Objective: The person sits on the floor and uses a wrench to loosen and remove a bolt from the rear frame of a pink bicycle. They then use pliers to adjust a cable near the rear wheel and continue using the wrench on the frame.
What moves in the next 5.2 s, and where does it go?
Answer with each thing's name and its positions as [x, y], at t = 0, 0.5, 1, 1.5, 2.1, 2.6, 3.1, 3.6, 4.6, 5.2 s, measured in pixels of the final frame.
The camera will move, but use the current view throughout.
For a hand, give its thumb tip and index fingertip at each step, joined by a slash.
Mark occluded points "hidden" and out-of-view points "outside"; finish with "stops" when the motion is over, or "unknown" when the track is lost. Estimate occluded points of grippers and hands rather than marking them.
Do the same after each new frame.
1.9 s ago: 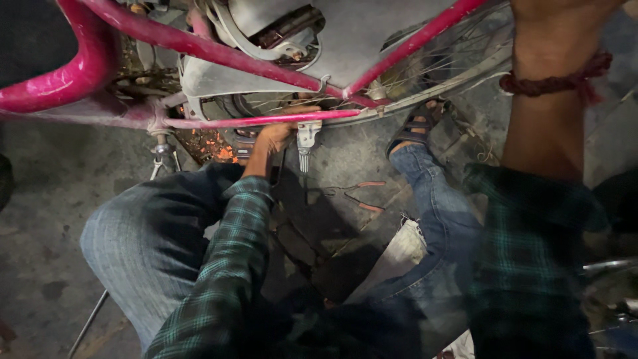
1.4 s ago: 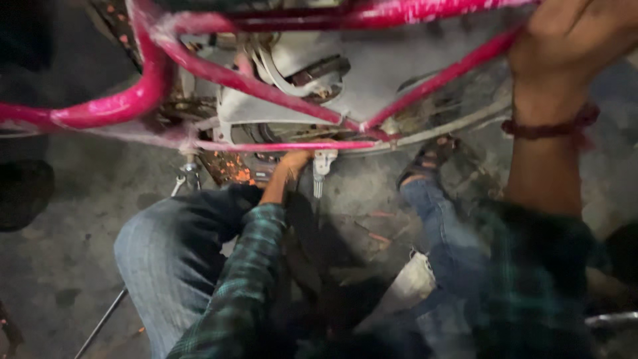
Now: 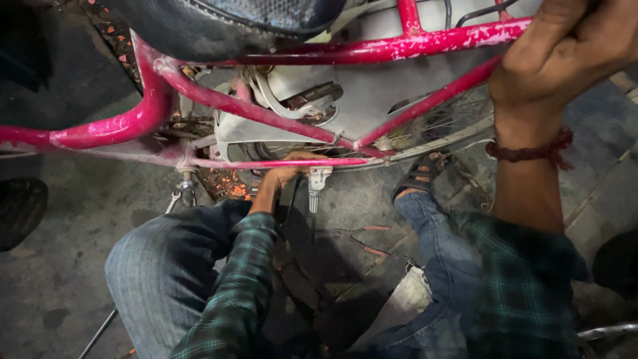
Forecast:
silver offset ring wrench: hidden outside outside outside outside outside outside [596, 3] [592, 10] [594, 10]
right hand: outside outside outside outside outside outside outside outside [570, 2]/outside outside

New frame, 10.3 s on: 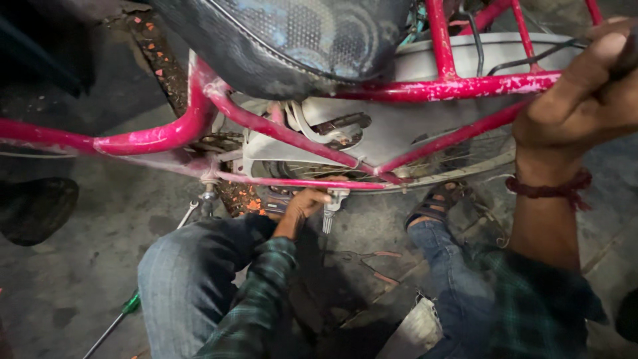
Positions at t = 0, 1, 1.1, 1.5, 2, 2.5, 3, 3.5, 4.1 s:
silver offset ring wrench: [628, 55] [374, 215] [372, 207] [372, 199] [379, 200] [385, 200] [383, 198] [373, 201] [356, 204]
left hand: [328, 199]/[344, 182] [325, 181]/[338, 178] [325, 181]/[338, 177] [324, 183]/[337, 178] [325, 187]/[338, 180] [325, 184]/[336, 178] [324, 182]/[335, 176] [329, 186]/[337, 181] [327, 190]/[337, 182]
right hand: [614, 48]/[585, 43] [373, 220]/[370, 214] [371, 213]/[369, 207] [368, 208]/[369, 206] [382, 203]/[397, 206] [385, 201]/[404, 207] [391, 199]/[405, 204] [384, 203]/[391, 205] [363, 205]/[364, 202]

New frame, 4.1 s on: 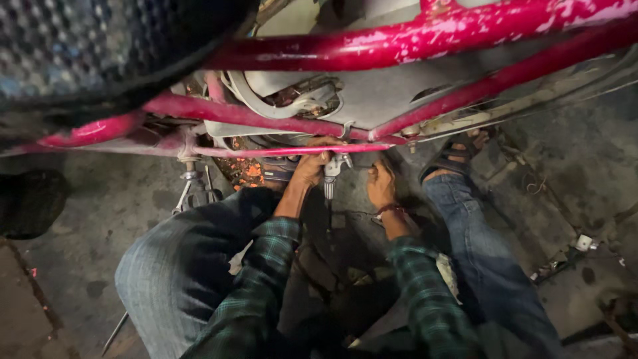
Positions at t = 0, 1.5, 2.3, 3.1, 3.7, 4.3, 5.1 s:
silver offset ring wrench: [365, 167] [383, 171] stops
left hand: [327, 158]/[340, 147] [324, 151]/[338, 144] [325, 152]/[339, 144] [330, 154]/[341, 146] [329, 155]/[341, 144] [340, 157]/[346, 145] [351, 166]/[345, 149]
right hand: [372, 168]/[374, 163] [368, 179]/[369, 175] [377, 172]/[411, 173] [387, 168]/[418, 170] [387, 169]/[416, 169] [388, 170]/[416, 169] [387, 170]/[413, 162]

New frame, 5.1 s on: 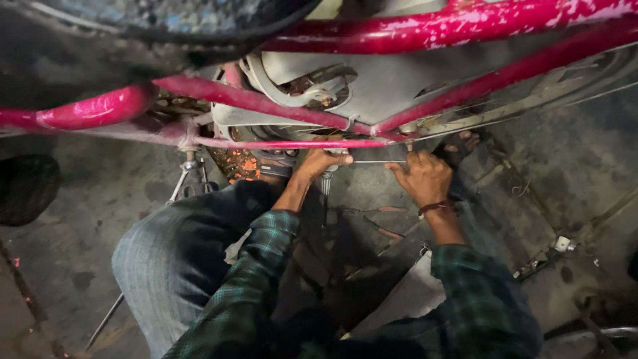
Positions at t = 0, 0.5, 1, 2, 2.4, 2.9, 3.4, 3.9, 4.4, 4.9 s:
silver offset ring wrench: [382, 162] [370, 167] [366, 168] [381, 164] [381, 162] [384, 160] [383, 164] [379, 164] [375, 165] [370, 164]
right hand: [385, 164]/[411, 158] [372, 168]/[381, 168] [367, 167]/[370, 167] [384, 174]/[382, 170] [384, 168]/[390, 167] [385, 164]/[402, 166] [389, 162]/[409, 164] [388, 160]/[403, 166] [386, 167]/[393, 166] [379, 163]/[383, 164]

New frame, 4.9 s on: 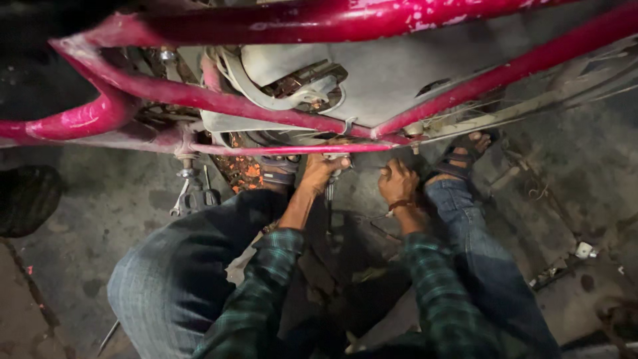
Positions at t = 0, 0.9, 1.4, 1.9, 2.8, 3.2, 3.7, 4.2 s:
silver offset ring wrench: [375, 168] [391, 167] [397, 165] [392, 166] [390, 167] [382, 169] [385, 165] [403, 188]
right hand: [384, 167]/[388, 167] [398, 172]/[420, 172] [397, 166]/[430, 168] [392, 169]/[429, 171] [396, 171]/[418, 163] [390, 169]/[409, 171] [394, 166]/[412, 171] [418, 184]/[425, 181]

